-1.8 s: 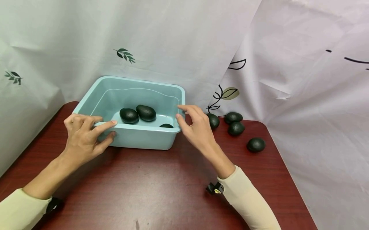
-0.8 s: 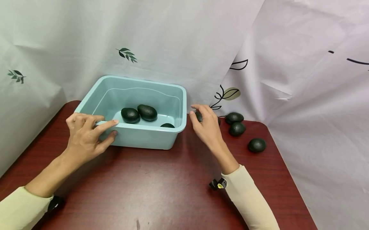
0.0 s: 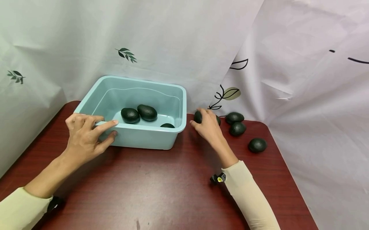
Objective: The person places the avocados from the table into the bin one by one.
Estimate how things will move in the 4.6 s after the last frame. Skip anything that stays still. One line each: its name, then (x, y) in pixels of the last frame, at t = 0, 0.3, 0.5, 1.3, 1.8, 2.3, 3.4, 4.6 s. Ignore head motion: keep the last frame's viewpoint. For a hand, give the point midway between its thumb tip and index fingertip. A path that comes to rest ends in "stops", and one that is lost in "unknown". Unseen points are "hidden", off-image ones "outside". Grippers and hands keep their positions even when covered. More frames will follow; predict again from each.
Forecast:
dark green avocado: (200, 117) (199, 118) (199, 118) (195, 124) (195, 125) (195, 122) (196, 99) (163, 109)
right hand: (192, 115) (192, 116) (191, 118) (189, 124) (190, 125) (191, 120) (193, 96) (161, 109)

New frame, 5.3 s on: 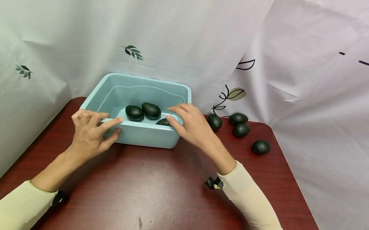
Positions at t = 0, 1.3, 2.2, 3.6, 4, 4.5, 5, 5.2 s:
right hand: (164, 114) (181, 109) (195, 116) (212, 118) stops

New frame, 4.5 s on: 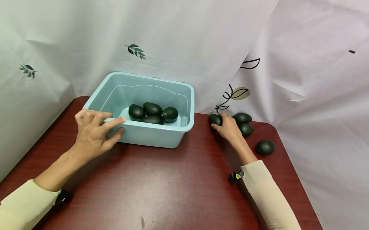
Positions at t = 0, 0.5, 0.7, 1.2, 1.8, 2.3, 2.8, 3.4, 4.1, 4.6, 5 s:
dark green avocado: (216, 121) (215, 121) (215, 121) (210, 113) (206, 103) (201, 102) (194, 103) (179, 108) (177, 128) stops
right hand: (214, 118) (214, 120) (213, 118) (208, 112) (204, 102) (198, 101) (190, 102) (176, 108) (175, 113) (189, 113) (201, 115)

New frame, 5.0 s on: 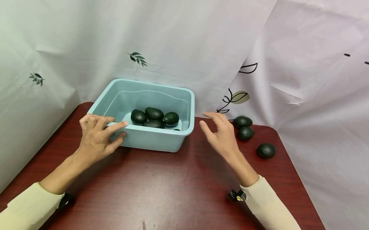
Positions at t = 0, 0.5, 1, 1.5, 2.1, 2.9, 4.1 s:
dark green avocado: (266, 151) (266, 151) (266, 151) (266, 151) (264, 148) (260, 126) (241, 121)
right hand: (200, 118) (223, 127) (249, 135) (264, 149) (264, 145) (257, 124) (235, 119)

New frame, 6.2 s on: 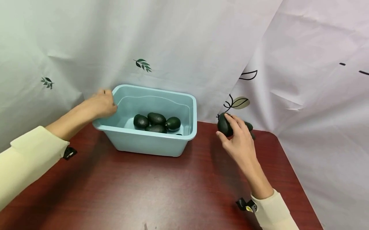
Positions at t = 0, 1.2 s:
left hand: (106, 98) (132, 93)

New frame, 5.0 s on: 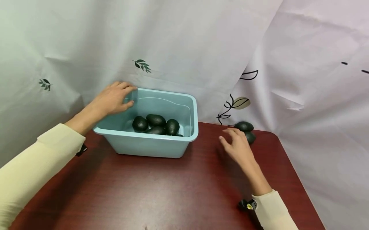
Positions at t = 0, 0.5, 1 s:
right hand: (221, 134) (237, 134) (242, 137)

